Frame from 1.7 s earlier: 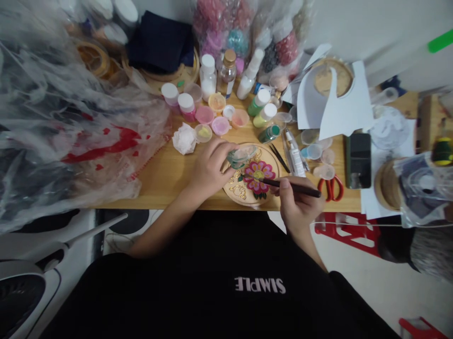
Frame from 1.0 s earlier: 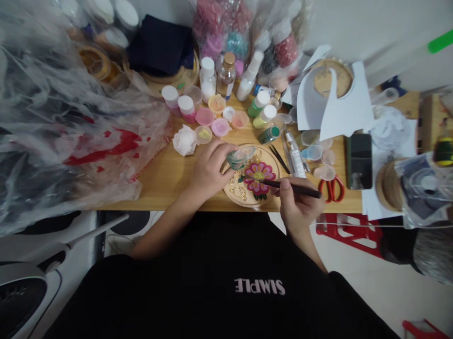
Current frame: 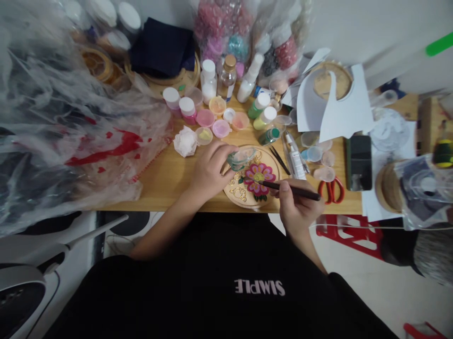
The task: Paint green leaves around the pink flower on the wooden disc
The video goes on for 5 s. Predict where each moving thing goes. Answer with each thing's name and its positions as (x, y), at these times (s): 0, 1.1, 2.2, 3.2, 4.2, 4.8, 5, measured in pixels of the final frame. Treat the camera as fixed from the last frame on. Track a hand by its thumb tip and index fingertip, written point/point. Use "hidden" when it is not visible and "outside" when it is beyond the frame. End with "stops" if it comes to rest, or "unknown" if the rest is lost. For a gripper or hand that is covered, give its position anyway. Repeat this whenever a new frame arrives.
palette knife with dark handle: (283, 187) (291, 182) (284, 184) (282, 186) (303, 165) (295, 168) (293, 169)
small clear lidded cup of green paint: (236, 160) (234, 159) (237, 160) (238, 161) (204, 154) (199, 167) (200, 165)
left hand: (230, 163)/(238, 152) (232, 162)/(235, 151) (234, 164)/(236, 151) (233, 163)/(236, 151) (220, 161)/(211, 147) (205, 182)/(197, 170) (231, 204)/(234, 195)
right hand: (280, 184)/(277, 185) (293, 176)/(286, 181) (285, 178)/(279, 183) (283, 179)/(278, 184) (313, 155)/(301, 162) (308, 158)/(296, 164) (311, 160)/(295, 168)

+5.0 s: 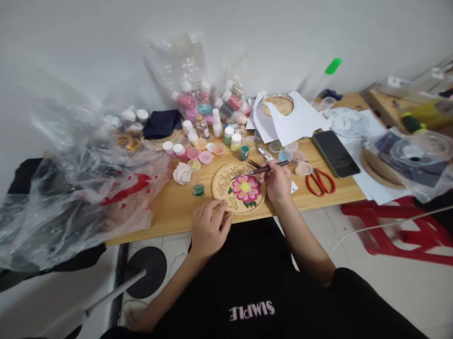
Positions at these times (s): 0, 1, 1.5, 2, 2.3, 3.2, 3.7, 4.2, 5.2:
palette knife with dark handle: (263, 169) (257, 142) (257, 152) (253, 152) (252, 153) (251, 154) (251, 154) (251, 153) (248, 156)
wooden disc with pink flower: (239, 187) (229, 192) stops
left hand: (224, 213)/(224, 204) (212, 212)/(211, 203) (207, 213)/(210, 197) (208, 211)/(210, 198) (208, 212)/(209, 199) (206, 212)/(210, 201) (207, 213)/(211, 202) (207, 214)/(211, 196) (207, 212)/(211, 200)
right hand: (270, 158)/(266, 169) (263, 127)/(262, 138) (254, 144)/(257, 152) (257, 141)/(257, 148) (255, 143)/(256, 150) (254, 143)/(255, 149) (253, 143)/(253, 151) (254, 141)/(254, 149) (251, 144)/(252, 151)

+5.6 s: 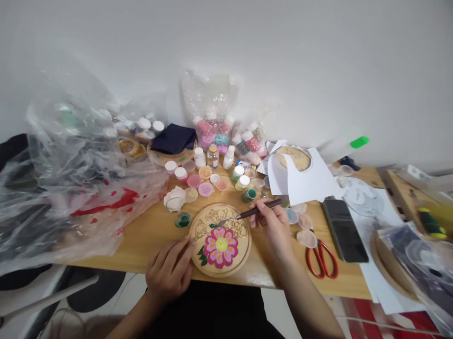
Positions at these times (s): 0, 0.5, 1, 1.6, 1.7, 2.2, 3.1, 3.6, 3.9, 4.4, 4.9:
palette knife with dark handle: (251, 212) (254, 213) (252, 213) (252, 213) (252, 213) (253, 213) (249, 212) (259, 210) stops
right hand: (257, 201)/(254, 208) (260, 202)/(258, 210) (259, 203)/(257, 210) (258, 203)/(258, 208) (258, 202)/(258, 208) (258, 202)/(257, 208) (258, 199)/(254, 207) (271, 195)/(260, 203) (273, 197)/(259, 203) (272, 197)/(259, 204) (269, 198)/(259, 204)

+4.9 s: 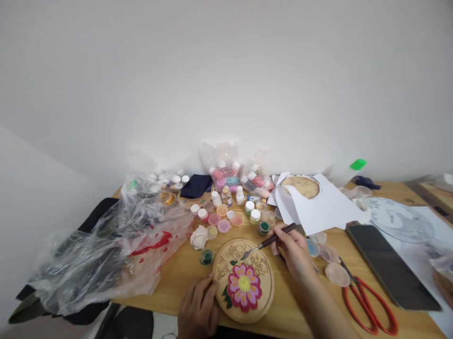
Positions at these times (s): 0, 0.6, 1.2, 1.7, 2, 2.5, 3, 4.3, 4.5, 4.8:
palette knife with dark handle: (269, 241) (263, 244) (262, 244) (261, 245) (261, 243) (259, 247) (259, 248) (268, 241) stops
left hand: (207, 298)/(215, 284) (207, 299)/(216, 284) (208, 297)/(216, 284) (209, 297)/(216, 284) (210, 297)/(217, 283) (210, 295)/(216, 284) (210, 296)/(217, 284) (205, 268)/(188, 256) (212, 261)/(196, 250) (213, 256)/(203, 247)
right hand: (275, 228)/(271, 235) (265, 230)/(264, 240) (263, 231)/(263, 239) (263, 231)/(264, 238) (259, 234)/(261, 238) (256, 241)/(258, 248) (257, 242)/(258, 248) (267, 231)/(268, 236) stops

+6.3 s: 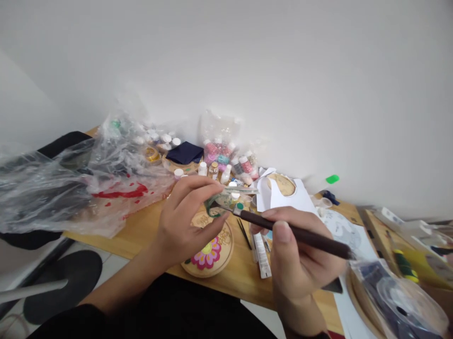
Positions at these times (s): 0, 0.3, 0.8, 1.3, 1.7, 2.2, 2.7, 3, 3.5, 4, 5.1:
palette knife with dark handle: (276, 226) (275, 212) (266, 202) (244, 208) (246, 238) (239, 238) (236, 238) (237, 240) (235, 238) stops
small clear lidded cup of green paint: (217, 204) (213, 201) (208, 204) (187, 209) (163, 227) stops
left hand: (226, 208)/(224, 190) (224, 205)/(216, 186) (218, 213)/(214, 193) (196, 220)/(195, 201) (171, 233)/(169, 220) stops
right hand: (270, 224)/(265, 215) (285, 206)/(275, 207) (275, 190)/(266, 198) (260, 198)/(254, 205) (254, 233)/(253, 238) (246, 233)/(244, 237) (239, 233)/(238, 238) (240, 235)/(239, 240) (238, 233)/(237, 238) stops

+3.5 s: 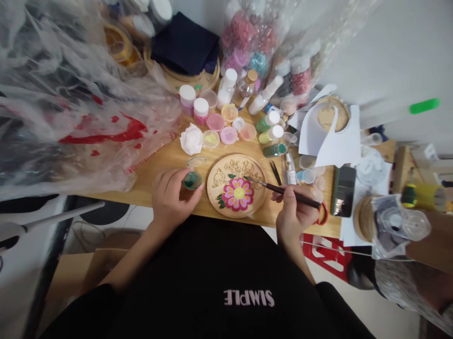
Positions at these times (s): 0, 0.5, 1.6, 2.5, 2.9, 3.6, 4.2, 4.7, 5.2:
right hand: (289, 188)/(284, 190) (290, 188)/(285, 191) (287, 187)/(282, 190) (290, 189)/(286, 192) (285, 189)/(282, 192) (273, 181)/(270, 184) stops

